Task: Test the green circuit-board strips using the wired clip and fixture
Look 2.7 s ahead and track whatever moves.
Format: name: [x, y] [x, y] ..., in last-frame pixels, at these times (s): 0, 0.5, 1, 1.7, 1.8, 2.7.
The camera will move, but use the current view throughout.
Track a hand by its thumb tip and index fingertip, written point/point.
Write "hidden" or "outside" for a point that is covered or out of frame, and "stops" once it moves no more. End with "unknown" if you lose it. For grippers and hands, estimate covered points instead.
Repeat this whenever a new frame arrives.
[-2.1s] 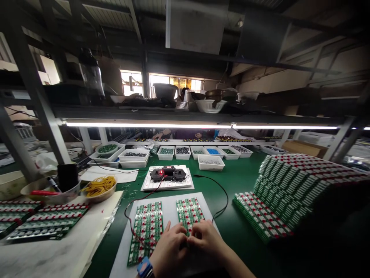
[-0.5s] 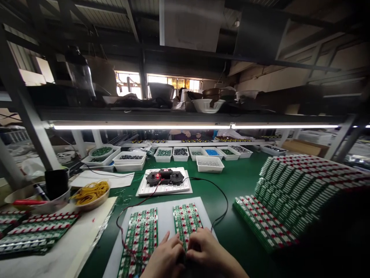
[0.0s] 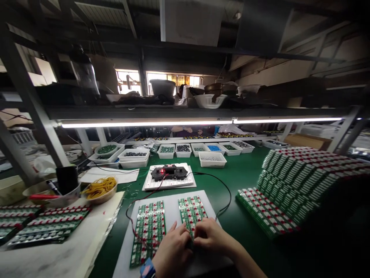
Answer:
small test clip with red and black wires: [193, 242] [192, 242] [192, 243] [167, 245] [162, 248] [163, 246]
left hand: [186, 254]/[191, 248] [186, 251]/[192, 244] [186, 252]/[191, 245] [159, 253]/[168, 244] [152, 256]/[161, 245] [152, 253]/[161, 244]
right hand: [195, 242]/[195, 242] [198, 242]/[195, 242] [197, 237]/[195, 241] [173, 239]/[169, 241] [167, 242]/[162, 244] [167, 244]/[164, 246]

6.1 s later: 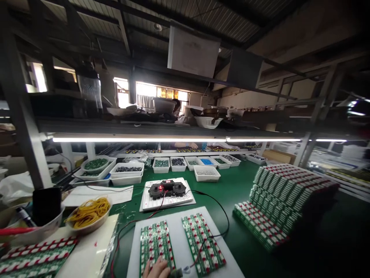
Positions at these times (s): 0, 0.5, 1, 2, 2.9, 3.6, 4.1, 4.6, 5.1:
small test clip with red and black wires: hidden [176, 276] [173, 276] [172, 277] [171, 270] [168, 269] [169, 267] [170, 265] [168, 257]

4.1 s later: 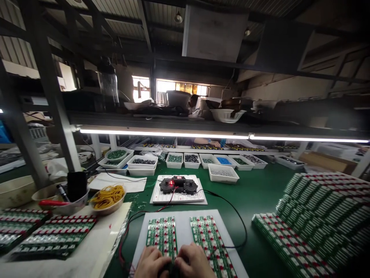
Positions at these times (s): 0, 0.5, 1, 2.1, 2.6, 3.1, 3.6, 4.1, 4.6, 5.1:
small test clip with red and black wires: [173, 265] [174, 264] [171, 255] [172, 253] [171, 254] [172, 253] [172, 252] [173, 254] [172, 244] [172, 244]
right hand: [179, 259]/[177, 262] [179, 259]/[176, 263] [176, 252]/[175, 257] [177, 248]/[175, 254] [173, 249]/[175, 253] [175, 247]/[176, 255] [177, 249]/[175, 254] [177, 250]/[175, 254] [176, 241]/[174, 244] [177, 240]/[174, 244]

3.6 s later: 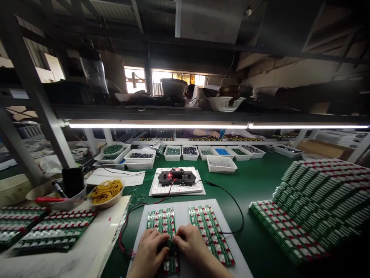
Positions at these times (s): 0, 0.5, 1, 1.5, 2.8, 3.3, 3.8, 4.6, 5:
small test clip with red and black wires: [171, 241] [172, 242] [171, 234] [171, 234] [171, 233] [170, 234] [170, 226] stops
left hand: [166, 248]/[170, 240] [167, 246]/[172, 241] [167, 237]/[171, 232] [167, 238]/[171, 233] [166, 237]/[170, 235] [166, 236]/[170, 232] [166, 230]/[170, 224] stops
right hand: [176, 238]/[174, 243] [176, 239]/[174, 243] [175, 231]/[173, 234] [176, 230]/[174, 233] [176, 228]/[174, 233] [175, 230]/[174, 233] [174, 223]/[172, 225] stops

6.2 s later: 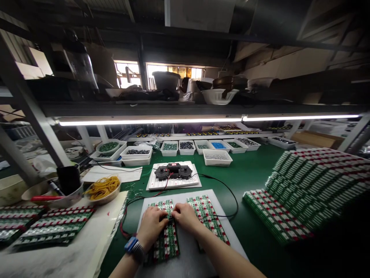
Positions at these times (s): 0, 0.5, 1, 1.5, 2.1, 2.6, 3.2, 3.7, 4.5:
small test clip with red and black wires: [170, 215] [170, 210] [169, 210] [169, 210] [168, 210] [169, 210] [169, 210] [169, 204] [167, 205]
left hand: [167, 219]/[168, 216] [166, 213]/[168, 208] [165, 213]/[168, 208] [167, 213]/[168, 209] [167, 213]/[167, 209] [167, 213]/[167, 209] [166, 213]/[168, 210] [165, 207]/[168, 203] [166, 207]/[167, 204]
right hand: [174, 212]/[172, 215] [173, 207]/[171, 210] [173, 207]/[171, 209] [173, 206]/[172, 209] [171, 206]/[173, 210] [172, 206]/[173, 210] [173, 207]/[172, 210] [172, 202]/[170, 205] [170, 201]/[171, 205]

